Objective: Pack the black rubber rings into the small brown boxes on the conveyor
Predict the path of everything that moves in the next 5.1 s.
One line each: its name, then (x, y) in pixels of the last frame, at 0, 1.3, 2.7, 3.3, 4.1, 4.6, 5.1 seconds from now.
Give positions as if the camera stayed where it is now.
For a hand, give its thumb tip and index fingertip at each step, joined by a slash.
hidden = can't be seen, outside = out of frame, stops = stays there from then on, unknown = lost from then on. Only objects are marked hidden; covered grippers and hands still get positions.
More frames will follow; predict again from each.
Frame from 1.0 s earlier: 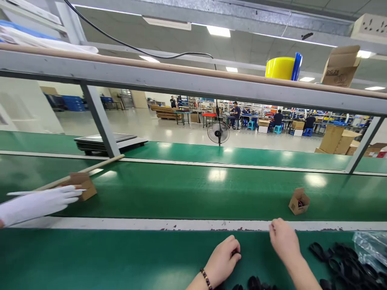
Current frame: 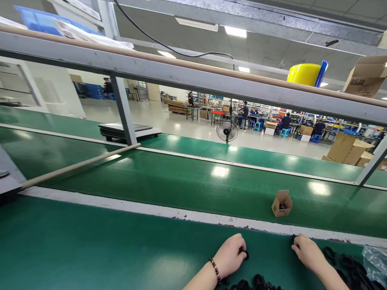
small black rubber piece: (245, 255) (249, 204) hidden hidden hidden hidden hidden
left hand: (243, 256)/(245, 256) (246, 209)/(249, 210) (227, 286)/outside (230, 240)/(230, 247) (235, 243)/(236, 248) (236, 251)/(236, 255) (236, 249)/(236, 254)
right hand: (296, 243)/(296, 249) (268, 227)/(264, 222) (265, 230)/(261, 228) (267, 227)/(262, 225) (314, 243)/(305, 234) (268, 234)/(264, 236) (264, 234)/(259, 234)

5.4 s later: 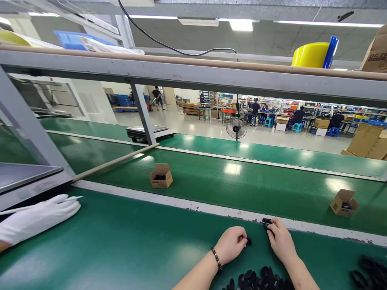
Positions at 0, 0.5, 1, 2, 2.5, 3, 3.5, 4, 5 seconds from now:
small black rubber piece: (248, 241) (248, 242) (251, 248) (248, 238) (249, 239) (250, 240) (247, 230) (238, 214) hidden
black rubber ring: (267, 222) (266, 226) (266, 226) (290, 194) (279, 194) (265, 191) hidden hidden hidden
left hand: (243, 241)/(244, 245) (243, 242)/(243, 245) (248, 247)/(247, 249) (244, 239)/(244, 243) (245, 240)/(245, 244) (245, 241)/(246, 245) (243, 232)/(243, 235) (237, 214)/(240, 215) (239, 226)/(242, 227)
right hand: (271, 230)/(267, 231) (268, 233)/(269, 237) (267, 234)/(266, 235) (297, 196)/(291, 198) (284, 198)/(276, 196) (272, 199)/(263, 192) (255, 205)/(248, 195) (240, 213)/(238, 209) (238, 211)/(234, 215)

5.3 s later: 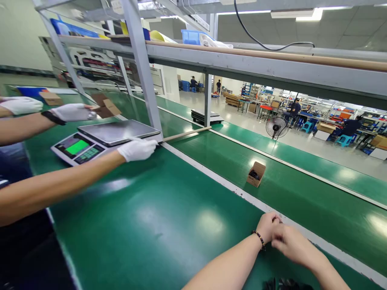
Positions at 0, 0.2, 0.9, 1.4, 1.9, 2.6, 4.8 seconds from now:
small black rubber piece: hidden hidden (291, 248) (293, 251) (298, 251) (299, 251) (292, 236)
left hand: (277, 222)/(283, 225) (278, 223)/(284, 226) (297, 257)/(296, 253) (293, 254)/(295, 259) (296, 251)/(296, 256) (294, 253)/(294, 253) (291, 234)/(287, 236)
right hand: (278, 243)/(274, 246) outside/(261, 288) (308, 263)/(314, 273) (305, 262)/(303, 264) (302, 256)/(298, 254) (304, 254)/(300, 255) outside

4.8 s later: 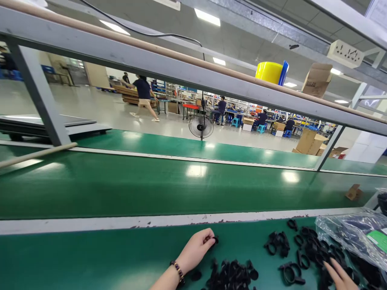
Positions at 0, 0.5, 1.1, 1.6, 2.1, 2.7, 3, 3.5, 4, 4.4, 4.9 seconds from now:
small black rubber piece: (215, 239) (214, 242) (215, 241) (215, 241) (214, 242) (214, 240) (215, 242) (214, 248) (211, 249) (213, 247) (211, 245)
black rubber ring: hidden hidden hidden (252, 220) (248, 219) (225, 223) (239, 218) (232, 229) (222, 240) (222, 236) (219, 236)
left hand: (214, 239)/(210, 243) (213, 241)/(210, 246) (213, 241)/(212, 245) (212, 242)/(210, 246) (212, 242)/(209, 246) (213, 242)/(210, 245) (212, 243)/(210, 246) (212, 252)/(212, 252) (210, 253)/(211, 252) (210, 252)/(211, 253) (209, 247)/(209, 249)

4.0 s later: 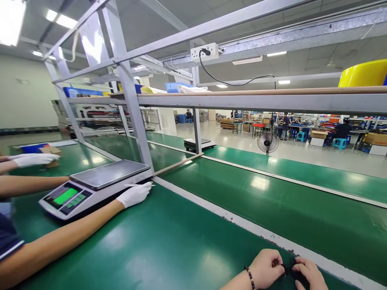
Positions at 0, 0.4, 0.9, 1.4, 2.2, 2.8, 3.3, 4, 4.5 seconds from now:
small black rubber piece: (282, 268) (284, 268) (283, 264) (284, 262) (286, 261) (306, 240) hidden hidden hidden
black rubber ring: (293, 266) (294, 262) (291, 259) (344, 241) (349, 232) hidden hidden hidden hidden
left hand: (282, 273)/(282, 272) (282, 271)/(283, 273) (281, 265)/(281, 267) (281, 261)/(280, 263) (283, 260)/(281, 262) (287, 255)/(287, 253) (290, 260)/(288, 260) (282, 248)/(280, 255) (291, 262)/(291, 261)
right hand: (297, 280)/(292, 273) (295, 272)/(292, 272) (296, 268)/(294, 272) (350, 255)/(341, 252) (352, 240)/(341, 230) (307, 239)/(303, 236) (334, 225)/(332, 221) outside (294, 258)/(296, 258)

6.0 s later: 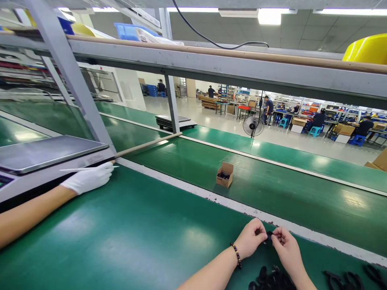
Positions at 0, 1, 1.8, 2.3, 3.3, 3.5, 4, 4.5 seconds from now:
black rubber ring: hidden (322, 266) (282, 231) (281, 229) (279, 227) (313, 220) (344, 214) hidden
right hand: (272, 235)/(273, 238) (332, 269)/(324, 270) (283, 238)/(280, 238) (283, 237)/(276, 235) (285, 237)/(278, 237) (318, 230)/(310, 228) (352, 220)/(343, 219) (325, 213)/(318, 206)

